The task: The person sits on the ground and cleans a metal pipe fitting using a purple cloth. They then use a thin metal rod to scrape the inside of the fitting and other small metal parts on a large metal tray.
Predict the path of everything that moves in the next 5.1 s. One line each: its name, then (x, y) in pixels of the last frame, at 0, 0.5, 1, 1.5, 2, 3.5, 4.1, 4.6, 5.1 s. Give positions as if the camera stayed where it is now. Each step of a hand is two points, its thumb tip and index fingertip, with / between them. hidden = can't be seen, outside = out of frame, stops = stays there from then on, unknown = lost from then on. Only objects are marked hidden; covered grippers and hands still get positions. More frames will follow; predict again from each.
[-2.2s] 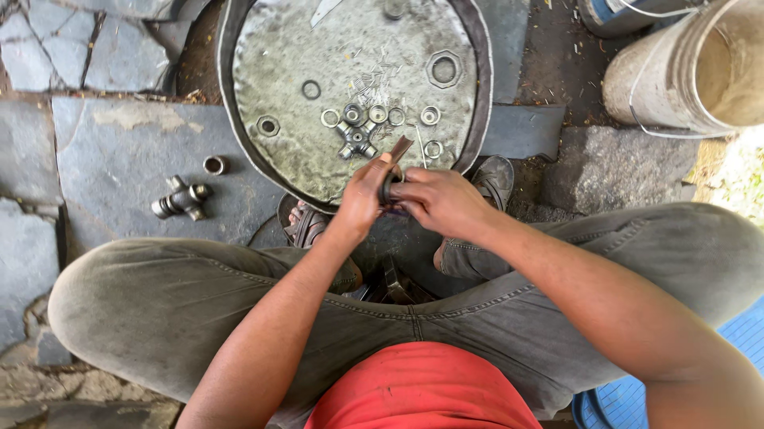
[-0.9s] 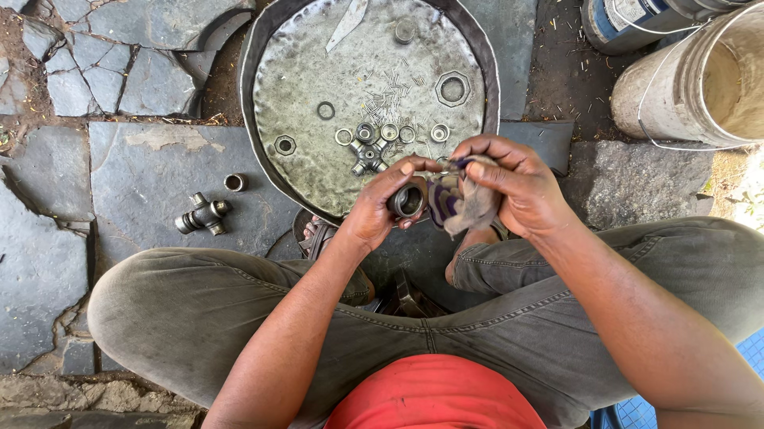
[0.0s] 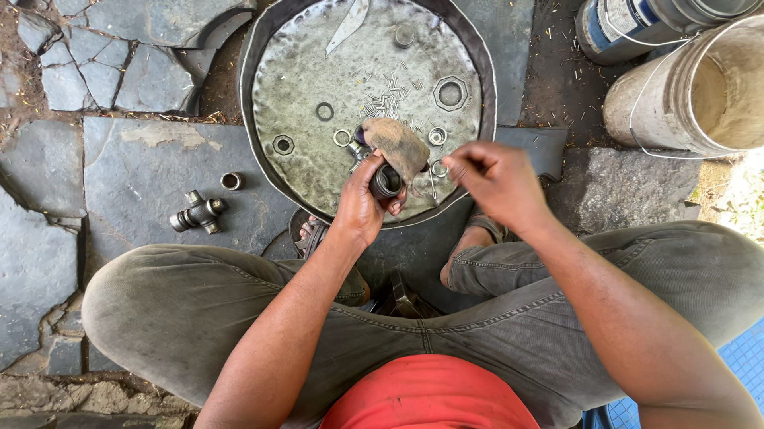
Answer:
cylindrical metal cup fitting: (386, 181) (400, 187) (399, 191) (412, 213) (412, 213) (410, 207) hidden hidden hidden
purple and tan striped cloth: (398, 145) (427, 159) (428, 159) (421, 221) (422, 191) (440, 196) (370, 160) (311, 100) (324, 103)
left hand: (377, 150)/(393, 165) (392, 157)/(407, 168) (392, 157)/(406, 179) (412, 190)/(422, 204) (406, 180)/(420, 191) (411, 170)/(427, 185) (363, 148)/(377, 160) (340, 123)/(331, 131) (362, 125)/(346, 130)
right hand: (446, 167)/(449, 166) (465, 153)/(472, 151) (432, 183)/(430, 172) (422, 210)/(422, 191) (424, 207)/(423, 191) (448, 189)/(444, 176) (446, 129)/(445, 118) (426, 166)/(433, 162) (422, 182)/(430, 176)

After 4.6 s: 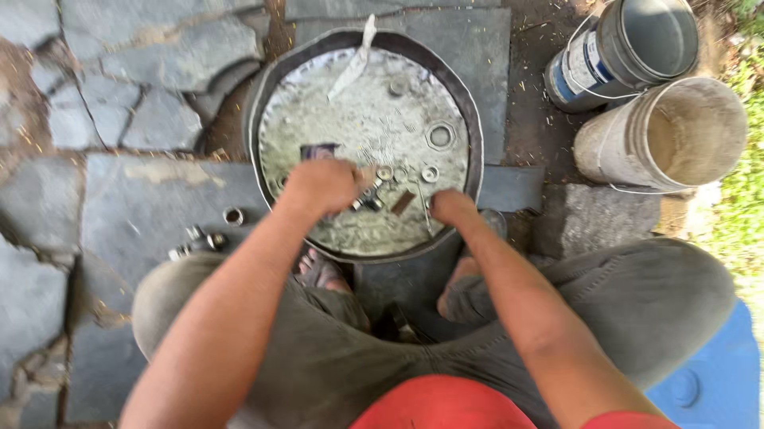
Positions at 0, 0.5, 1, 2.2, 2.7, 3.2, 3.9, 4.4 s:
cylindrical metal cup fitting: hidden hidden (355, 232) (388, 245) (381, 253) (378, 229) (397, 246) (398, 250)
purple and tan striped cloth: (328, 158) (340, 161) (390, 211) (399, 217) (350, 215) (395, 207) (367, 218) (367, 218)
thin metal rod: (424, 210) (424, 210) hidden (400, 208) (463, 208) (514, 169) (487, 200) (493, 210)
left hand: (356, 181)/(345, 186) (376, 181)/(359, 185) (368, 197)/(366, 211) (399, 217)/(386, 198) (386, 218)/(378, 222) (388, 218)/(381, 213) (385, 236)/(408, 226) (389, 232)/(410, 231)
right hand: (428, 212)/(434, 208) (423, 227)/(430, 221) (421, 234)/(427, 230) (437, 246)/(435, 241) (454, 219)/(435, 204) (498, 183)/(487, 176) (454, 219)/(448, 212) (447, 228)/(443, 221)

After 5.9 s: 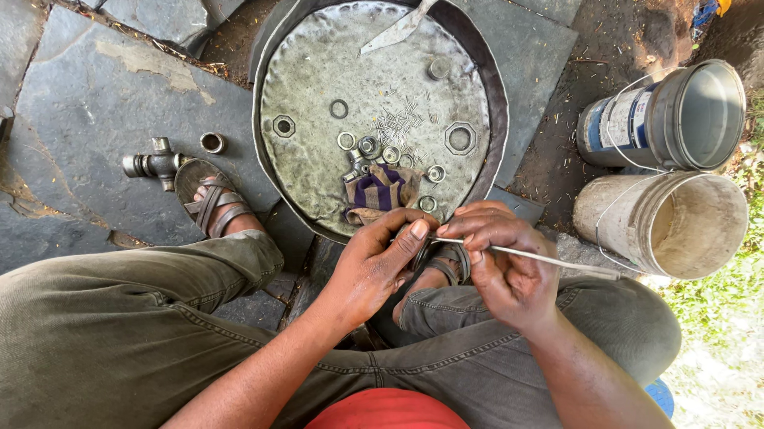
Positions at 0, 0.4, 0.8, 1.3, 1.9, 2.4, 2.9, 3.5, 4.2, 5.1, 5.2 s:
cylindrical metal cup fitting: (419, 248) (417, 251) (419, 239) (423, 241) (421, 244) (420, 245) (417, 246) (411, 248) (401, 246) stops
thin metal rod: (525, 255) (521, 273) (526, 244) (533, 257) (533, 266) (533, 271) (530, 276) (521, 268) (498, 282) (488, 281) (503, 256)
left hand: (421, 226)/(436, 232) (419, 224)/(434, 236) (416, 241)/(433, 210) (424, 237)/(440, 217) (421, 231)/(436, 228) (424, 230)/(431, 240) (425, 230)/(423, 246) (420, 222)/(412, 238) (406, 213)/(401, 236) stops
right hand: (468, 250)/(473, 246) (466, 257)/(465, 255) (472, 237)/(476, 232) (478, 249)/(482, 245) (477, 253)/(479, 250) (478, 251)/(479, 249) (472, 255)/(472, 254) (465, 259)/(465, 255) (453, 274)/(459, 266) (450, 265)/(456, 260) (453, 252)/(458, 248)

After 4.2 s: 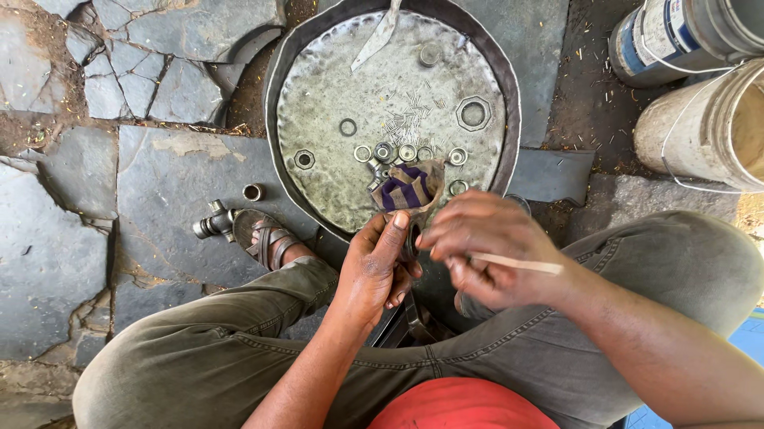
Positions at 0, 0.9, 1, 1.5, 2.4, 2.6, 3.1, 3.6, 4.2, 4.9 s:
cylindrical metal cup fitting: (409, 243) (403, 247) (405, 244) (401, 229) (406, 239) (406, 241) (407, 244) (406, 246) (406, 243) (401, 226)
thin metal rod: (495, 259) (485, 260) (495, 230) (512, 196) (498, 227) (497, 216) (497, 221) (497, 222) (499, 206) (442, 231)
left hand: (399, 212)/(412, 233) (398, 216)/(409, 233) (396, 214)/(407, 234) (410, 243)/(400, 209) (421, 261)/(405, 220) (421, 264)/(407, 223) (422, 268)/(410, 226) (419, 269)/(409, 228) (420, 269)/(406, 229) (407, 241)/(385, 194)
right hand: (450, 261)/(445, 253) (445, 253)/(441, 248) (443, 239)/(441, 235) (465, 215)/(459, 205) (454, 237)/(448, 235) (453, 231)/(450, 224) (452, 235)/(449, 228) (451, 240)/(447, 233) (453, 220)/(448, 215) (415, 262)/(409, 201)

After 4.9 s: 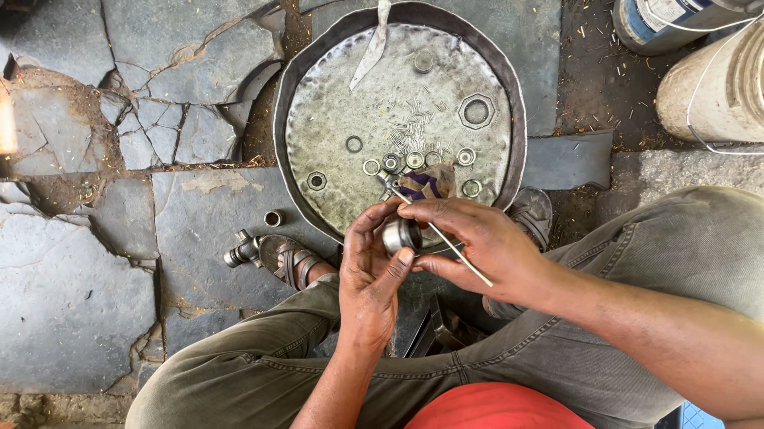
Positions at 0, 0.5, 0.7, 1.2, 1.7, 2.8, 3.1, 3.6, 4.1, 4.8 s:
cylindrical metal cup fitting: (402, 236) (402, 240) (398, 239) (396, 239) (398, 240) (397, 242) (399, 246) (406, 250) (398, 269) (382, 260)
thin metal rod: (442, 236) (450, 244) (500, 224) (497, 227) (497, 231) (497, 223) (491, 234) (502, 214) (489, 219) (417, 194)
left hand: (409, 250)/(386, 206) (389, 243)/(402, 219) (391, 242)/(396, 217) (394, 246)/(392, 217) (396, 246)/(394, 217) (396, 260)/(390, 213) (401, 261)/(397, 216) (412, 266)/(404, 219) (389, 244)/(404, 243) (374, 232)/(380, 231)
right hand: (420, 269)/(404, 211) (427, 266)/(409, 221) (458, 238)/(433, 221) (457, 250)/(431, 239) (452, 252)/(433, 250) (460, 244)/(440, 245) (455, 256)/(437, 252) (458, 231)/(444, 222) (446, 236)/(430, 227) outside

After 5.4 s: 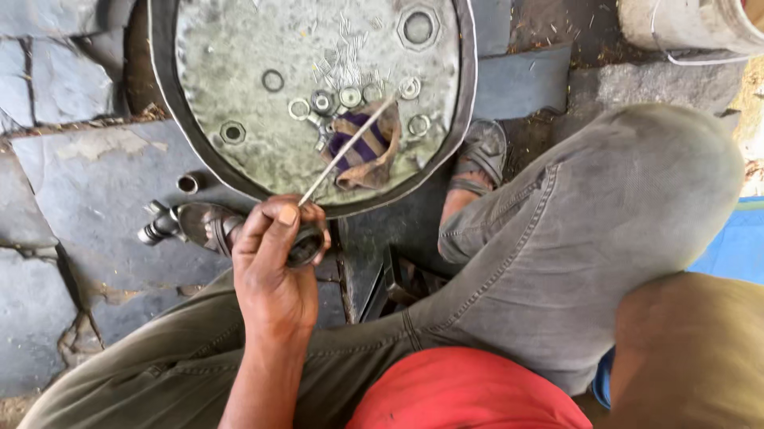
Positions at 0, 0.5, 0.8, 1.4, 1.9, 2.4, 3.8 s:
cylindrical metal cup fitting: (303, 245) (308, 253) (318, 257) (291, 261) (311, 275) (295, 233) (294, 239)
thin metal rod: (344, 153) (358, 142) (369, 148) (329, 156) (362, 153) (376, 197) (409, 209)
left hand: (283, 211)/(297, 213) (289, 218)/(303, 219) (300, 219)/(314, 224) (271, 227)/(288, 230) (301, 232)/(322, 233) (260, 224)/(283, 184) (285, 242)/(303, 187)
right hand: (481, 327)/(444, 308) (431, 218)/(411, 205) (426, 204)/(411, 197) (590, 314)/(456, 271) (341, 181)/(332, 191) (361, 219)/(337, 207) (341, 236)/(333, 226)

